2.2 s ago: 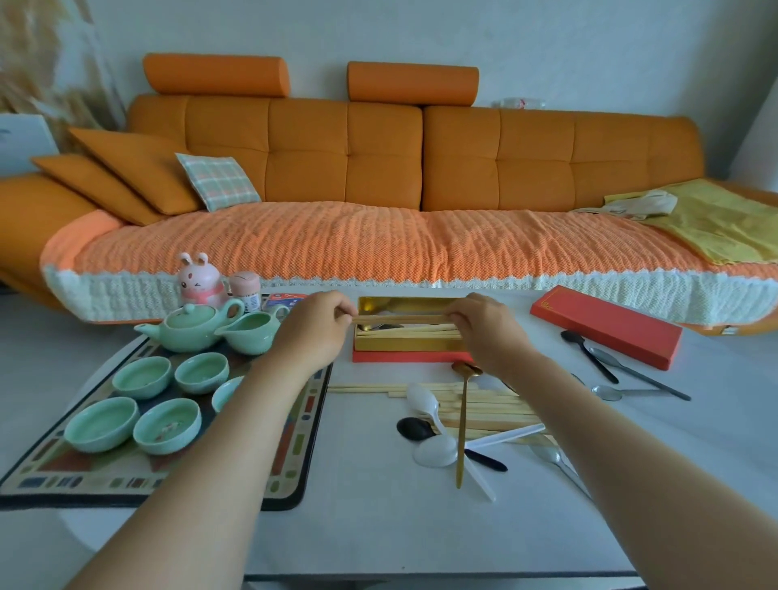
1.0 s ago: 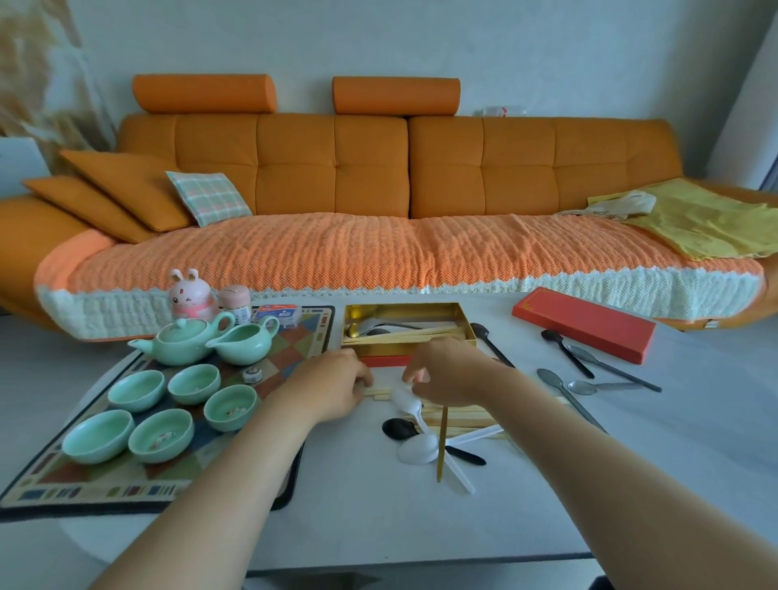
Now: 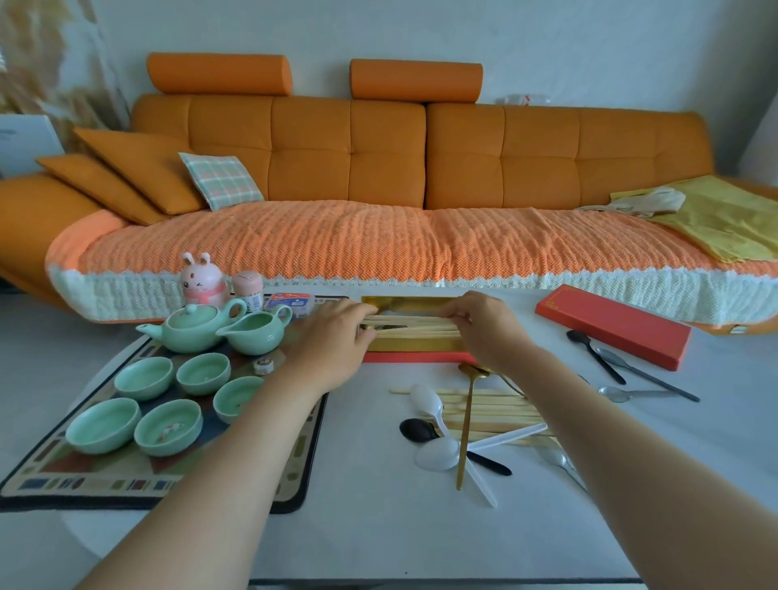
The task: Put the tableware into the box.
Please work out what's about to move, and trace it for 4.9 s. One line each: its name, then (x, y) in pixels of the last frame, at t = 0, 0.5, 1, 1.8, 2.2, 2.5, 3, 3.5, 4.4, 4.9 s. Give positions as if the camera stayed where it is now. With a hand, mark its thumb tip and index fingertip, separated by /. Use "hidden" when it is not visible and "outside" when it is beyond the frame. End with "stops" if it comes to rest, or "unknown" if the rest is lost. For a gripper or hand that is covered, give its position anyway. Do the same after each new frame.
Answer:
wooden chopstick: (447, 393) (447, 393) (447, 393) (409, 357) (397, 315) (418, 329) hidden hidden hidden hidden
wooden chopstick: hidden hidden hidden hidden hidden hidden hidden hidden (417, 380) (398, 321)
left hand: (372, 324)/(375, 303) (411, 346)/(409, 320) (408, 350)/(419, 338) (374, 342)/(376, 346) (347, 311)/(350, 308) (396, 340)/(399, 311) (410, 351)/(408, 316) (443, 379)/(442, 386) (379, 368)/(383, 369) (348, 311)/(354, 316)
right hand: (460, 312)/(442, 313) (465, 333)/(443, 334) (454, 350)/(436, 353) (438, 358)/(422, 356) (447, 315)/(429, 309) (471, 323)/(447, 318) (462, 331)/(439, 327) (456, 379)/(443, 387) (439, 376)/(432, 368) (454, 324)/(435, 318)

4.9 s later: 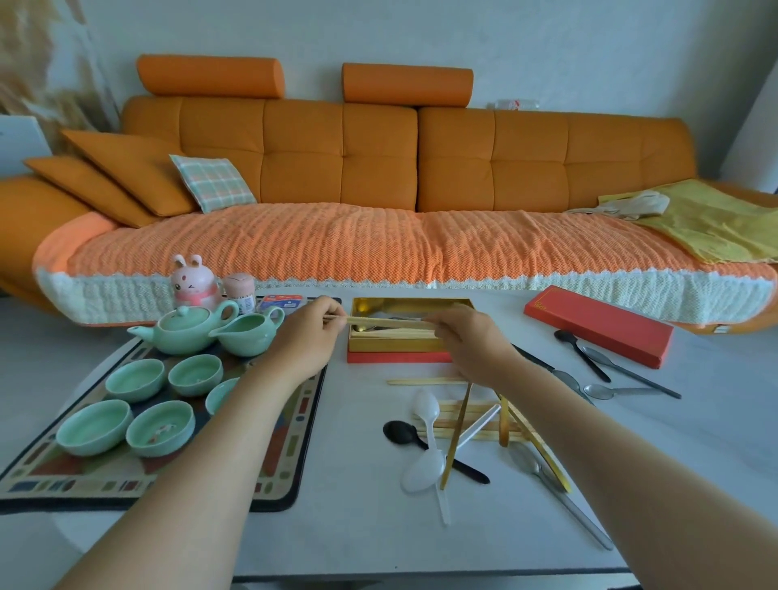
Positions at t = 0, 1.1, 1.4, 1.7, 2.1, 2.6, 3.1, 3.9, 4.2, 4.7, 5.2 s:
wooden chopstick: (440, 382) (440, 382) (440, 382) (427, 383) (401, 364) (415, 323) hidden hidden hidden hidden hidden
wooden chopstick: hidden hidden hidden hidden hidden hidden hidden hidden hidden (393, 379) (407, 318)
left hand: (340, 312)/(345, 317) (407, 339)/(413, 335) (414, 376)/(416, 377) (385, 373)/(393, 374) (362, 360)/(374, 368) (383, 337)/(393, 305) (403, 353)/(409, 322) (426, 376)/(428, 380) (400, 379)/(407, 384) (371, 370)/(379, 370) (367, 325)/(376, 296)
right hand: (444, 324)/(425, 318) (450, 337)/(430, 340) (452, 362)/(429, 362) (448, 375)/(435, 372) (430, 361)/(418, 361) (460, 318)/(438, 315) (452, 337)/(430, 329) (422, 378)/(424, 379) (413, 378)/(413, 373) (406, 373)/(399, 373) (452, 314)/(436, 314)

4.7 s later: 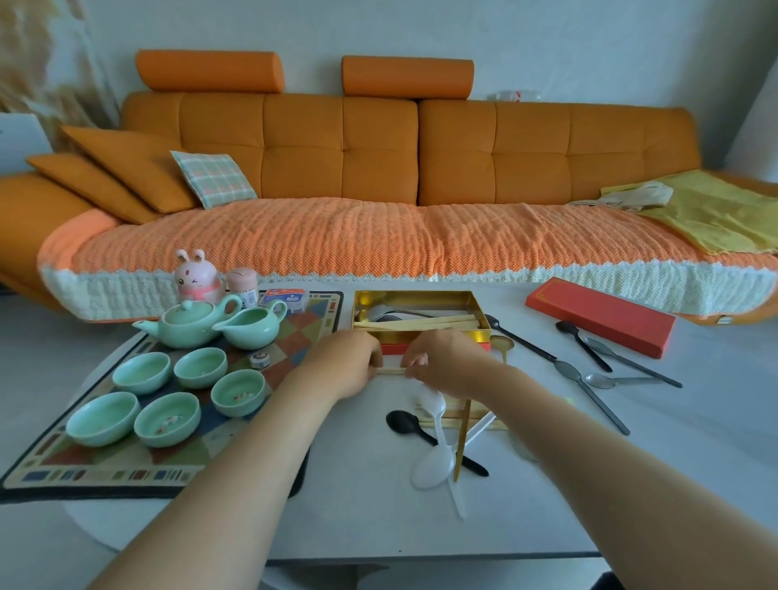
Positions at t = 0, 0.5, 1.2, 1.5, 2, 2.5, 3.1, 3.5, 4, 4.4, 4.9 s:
wooden chopstick: (395, 371) (409, 310) (432, 318) hidden hidden hidden hidden hidden hidden hidden hidden
gold spoon: (512, 404) (512, 404) (512, 404) (512, 404) (523, 384) (502, 313) (410, 281) (409, 295) hidden hidden hidden
left hand: (373, 362)/(381, 362) (369, 317)/(377, 289) (406, 343)/(412, 303) (457, 347)/(469, 325) (496, 372)/(500, 342) (437, 298)/(469, 268) (365, 295)/(370, 272) (379, 316)/(378, 328) (397, 328)/(396, 307) (422, 329)/(429, 305) (476, 382)/(483, 353)
right hand: (408, 364)/(401, 365) (453, 306)/(438, 306) (473, 308)/(450, 309) (502, 332)/(505, 342) (503, 364)/(525, 372) (488, 309)/(487, 323) (444, 289)/(420, 297) (431, 297)/(412, 299) (422, 308)/(406, 310) (455, 320)/(444, 324) (490, 382)/(514, 389)

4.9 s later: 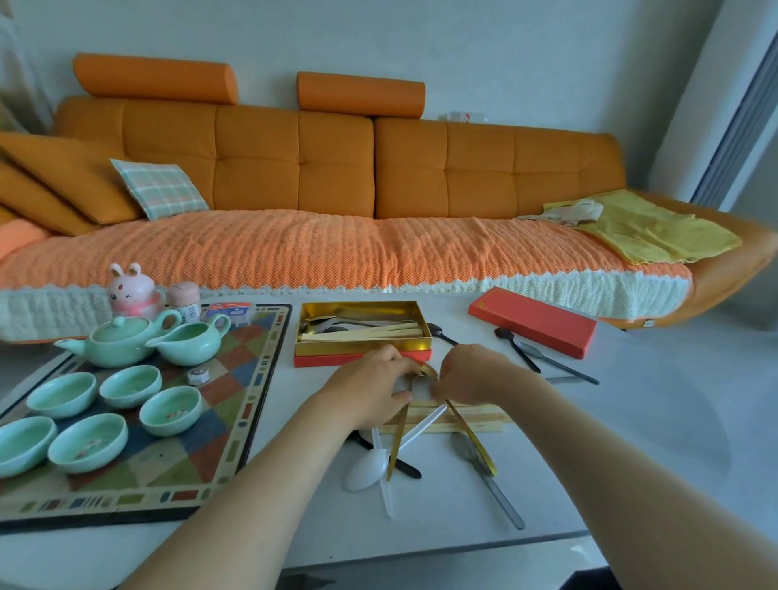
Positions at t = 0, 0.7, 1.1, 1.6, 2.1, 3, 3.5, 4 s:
long gold spoon: (458, 417) (420, 338) (380, 305) (366, 321) hidden hidden hidden hidden
long gold spoon: (400, 426) (400, 426) (400, 426) (400, 426) (400, 426) (405, 412) (411, 383) (380, 310)
left hand: (416, 387)/(424, 360) (376, 319)/(389, 310) (311, 296)/(323, 286) (339, 318)/(331, 306) (354, 321)/(345, 303) (384, 366)/(395, 346) (360, 319)/(375, 301) (306, 289)/(320, 284)
right hand: (431, 387)/(454, 393) (404, 329)/(410, 337) (400, 301)/(379, 299) (398, 305)/(373, 309) (381, 310)/(371, 311) (403, 382)/(414, 391) (381, 347)/(388, 364) (395, 310)/(369, 307)

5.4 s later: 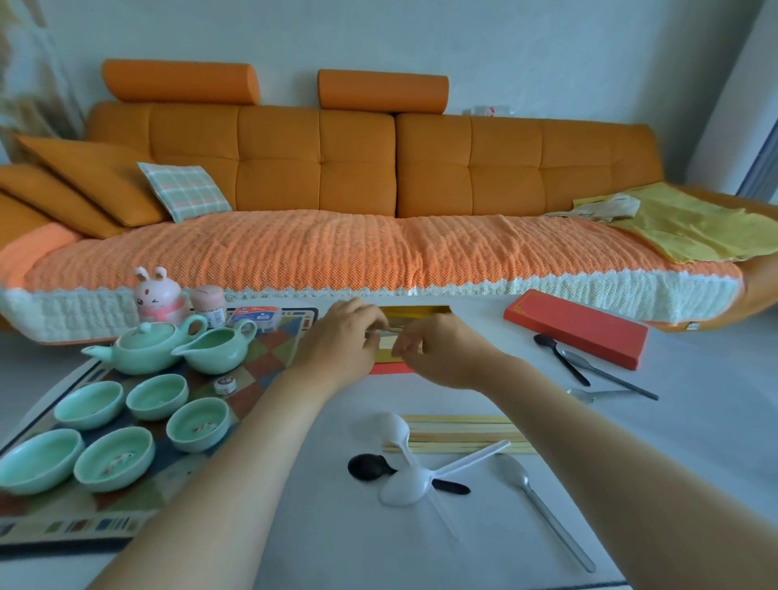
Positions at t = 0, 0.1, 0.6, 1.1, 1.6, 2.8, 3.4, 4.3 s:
white plastic spoon: (413, 464) (413, 464) (406, 454) (388, 394) (388, 309) (399, 336) (397, 332) hidden
black plastic spoon: hidden hidden hidden hidden hidden hidden (493, 351) (428, 321)
left hand: (376, 330)/(386, 327) (388, 354)/(398, 359) (390, 425)/(391, 405) (360, 382)/(357, 376) (355, 320)/(334, 284) (384, 338)/(377, 314) (461, 353)/(452, 329) (381, 309)/(394, 292)
right hand: (409, 350)/(394, 357) (403, 384)/(404, 391) (385, 431)/(394, 417) (390, 384)/(388, 395) (418, 316)/(404, 328) (421, 328)/(398, 340) (489, 356)/(505, 363) (438, 320)/(424, 320)

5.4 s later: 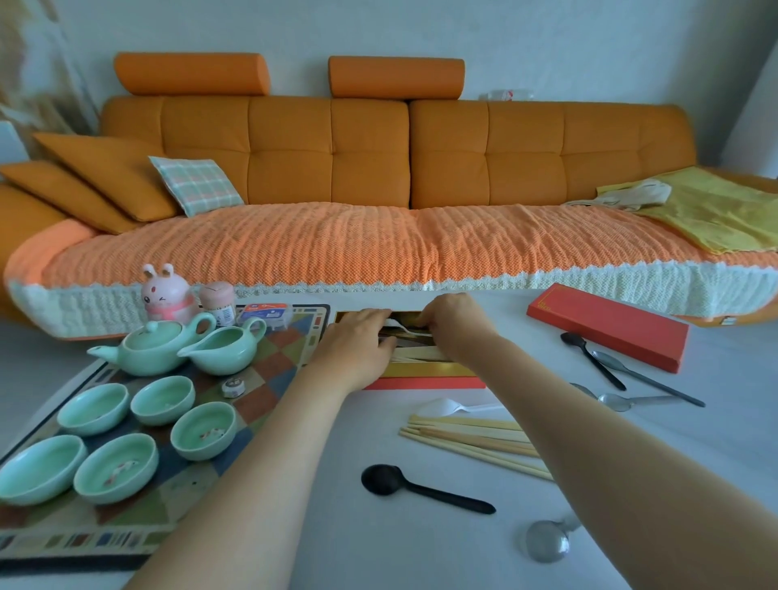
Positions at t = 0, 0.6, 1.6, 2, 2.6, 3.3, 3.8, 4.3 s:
white plastic spoon: (468, 408) (468, 408) (425, 339) (413, 335) (412, 332) (413, 339) (413, 339) hidden
black plastic spoon: (424, 490) (424, 490) (424, 490) (424, 490) (424, 490) (428, 488) (414, 368) (405, 338)
left hand: (395, 331)/(391, 303) (407, 329)/(412, 310) (395, 342)/(400, 329) (383, 328)/(385, 311) (391, 339)/(393, 325) (404, 494)/(399, 463) (395, 375)/(388, 363) (379, 335)/(385, 315)
right hand: (446, 318)/(419, 329) (448, 318)/(419, 323) (437, 354)/(426, 361) (430, 328)/(410, 336) (436, 333)/(414, 340) (422, 498)/(426, 477) (419, 373)/(412, 383) (407, 335)/(399, 344)

